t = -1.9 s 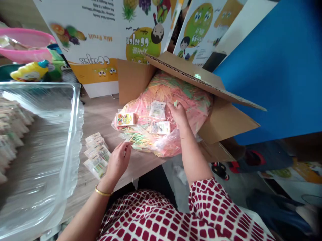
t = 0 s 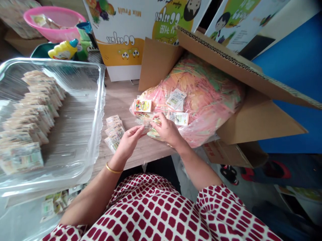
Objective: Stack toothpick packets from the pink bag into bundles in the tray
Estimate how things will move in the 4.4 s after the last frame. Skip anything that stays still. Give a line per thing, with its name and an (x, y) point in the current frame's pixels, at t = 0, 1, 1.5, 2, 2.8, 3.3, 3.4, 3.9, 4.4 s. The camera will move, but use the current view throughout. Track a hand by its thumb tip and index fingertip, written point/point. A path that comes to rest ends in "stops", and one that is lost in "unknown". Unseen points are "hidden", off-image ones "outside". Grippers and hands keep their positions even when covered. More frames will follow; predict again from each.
small clear printed packet: (145, 122) (150, 126) (149, 127) (150, 126) (149, 131) (145, 130) (143, 130) (118, 146) (123, 141)
left hand: (145, 127)/(148, 127) (146, 129)/(148, 128) (148, 130)/(150, 130) (146, 128)/(149, 128) (149, 130)/(154, 130) (147, 136)/(147, 132) (137, 142)/(136, 135) (122, 155)/(110, 144) (122, 151)/(114, 139)
right hand: (152, 123)/(153, 118) (153, 120)/(153, 127) (158, 102)/(146, 112) (156, 112)/(144, 122) (151, 117)/(142, 115) (146, 128)/(143, 127) (143, 127)/(141, 127) (119, 140)/(120, 136) (148, 128)/(149, 125)

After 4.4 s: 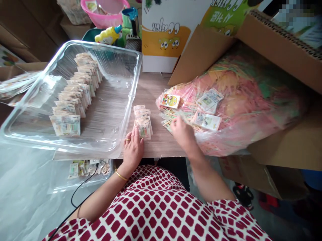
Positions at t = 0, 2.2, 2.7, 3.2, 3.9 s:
stack of toothpick packets: (143, 122) (141, 127) (139, 130) (148, 129) (148, 127)
left hand: (143, 139)/(137, 127) (151, 134)/(139, 121) (146, 137)/(138, 123) (153, 138)/(144, 121) (150, 137)/(144, 122)
right hand: (172, 123)/(172, 121) (151, 110)/(141, 112) (157, 117)/(143, 115) (158, 118)/(148, 116) (145, 138)/(141, 117)

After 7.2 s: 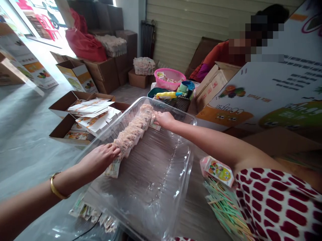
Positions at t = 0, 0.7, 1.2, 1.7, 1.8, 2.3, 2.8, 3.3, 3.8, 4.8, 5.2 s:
stack of toothpick packets: (155, 121) (159, 116) (158, 119) stops
left hand: (111, 155)/(116, 157) (111, 156)/(116, 157) (115, 157)/(114, 159) (93, 157)/(97, 145) (94, 156)/(98, 146) (94, 157)/(98, 145) (93, 157)/(97, 144) (93, 158)/(97, 144) (92, 157)/(96, 144) stops
right hand: (155, 122)/(155, 114) (155, 125)/(151, 123) (118, 175)/(126, 179) (111, 168)/(111, 169) (109, 165)/(111, 166) (116, 165)/(122, 161) (121, 171)/(128, 166) (117, 167)/(118, 165) (111, 172)/(117, 180) (109, 170)/(115, 183) (96, 176)/(114, 185)

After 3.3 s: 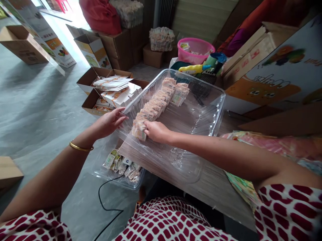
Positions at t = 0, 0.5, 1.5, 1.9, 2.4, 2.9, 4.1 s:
left hand: (128, 118)/(128, 110) (127, 118)/(127, 109) (129, 117)/(126, 109) (128, 118)/(125, 109) (127, 117)/(124, 108) (195, 202)/(245, 210) (236, 173)/(242, 165)
right hand: (144, 130)/(145, 130) (139, 135)/(144, 141) (137, 133)/(143, 143) (129, 135)/(142, 144) (146, 140)/(153, 142) outside/(316, 154) (260, 171)/(252, 166)

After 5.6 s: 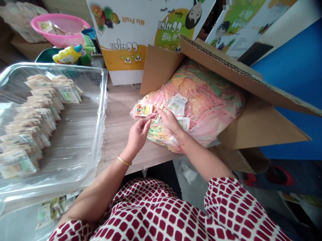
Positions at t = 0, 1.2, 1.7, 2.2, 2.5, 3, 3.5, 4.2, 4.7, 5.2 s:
small clear printed packet: (178, 104) (178, 104) (190, 99) (151, 138) (151, 138) (150, 129) (151, 132) (150, 130) stops
left hand: (151, 123)/(151, 126) (153, 130)/(156, 126) (143, 124)/(146, 118) (151, 135)/(153, 127) (152, 133)/(157, 134) (148, 131)/(151, 131) (148, 131)/(152, 132) (147, 129)/(151, 131) (147, 128)/(151, 127) (150, 133)/(151, 130)
right hand: (156, 106)/(155, 112) (183, 100)/(188, 93) (190, 99)/(188, 103) (157, 129)/(160, 134) (157, 128)/(158, 129) (152, 133)/(149, 126) (176, 93)/(159, 109) (153, 112)/(146, 121) (152, 115)/(142, 120) (160, 108)/(161, 96)

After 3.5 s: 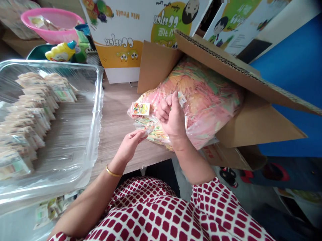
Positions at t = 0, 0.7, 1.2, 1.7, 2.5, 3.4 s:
small clear printed packet: (148, 131) (147, 129) (147, 129) (146, 128) (141, 129) (140, 130)
left hand: (145, 130)/(149, 131) (144, 128)/(148, 130) (144, 127)/(148, 126) (146, 132)/(149, 129) (141, 136)/(144, 132) (142, 137)/(143, 133)
right hand: (173, 90)/(155, 107) (149, 111)/(142, 120) (149, 114)/(139, 118) (157, 106)/(158, 94) (147, 119)/(144, 118) (155, 110)/(152, 103)

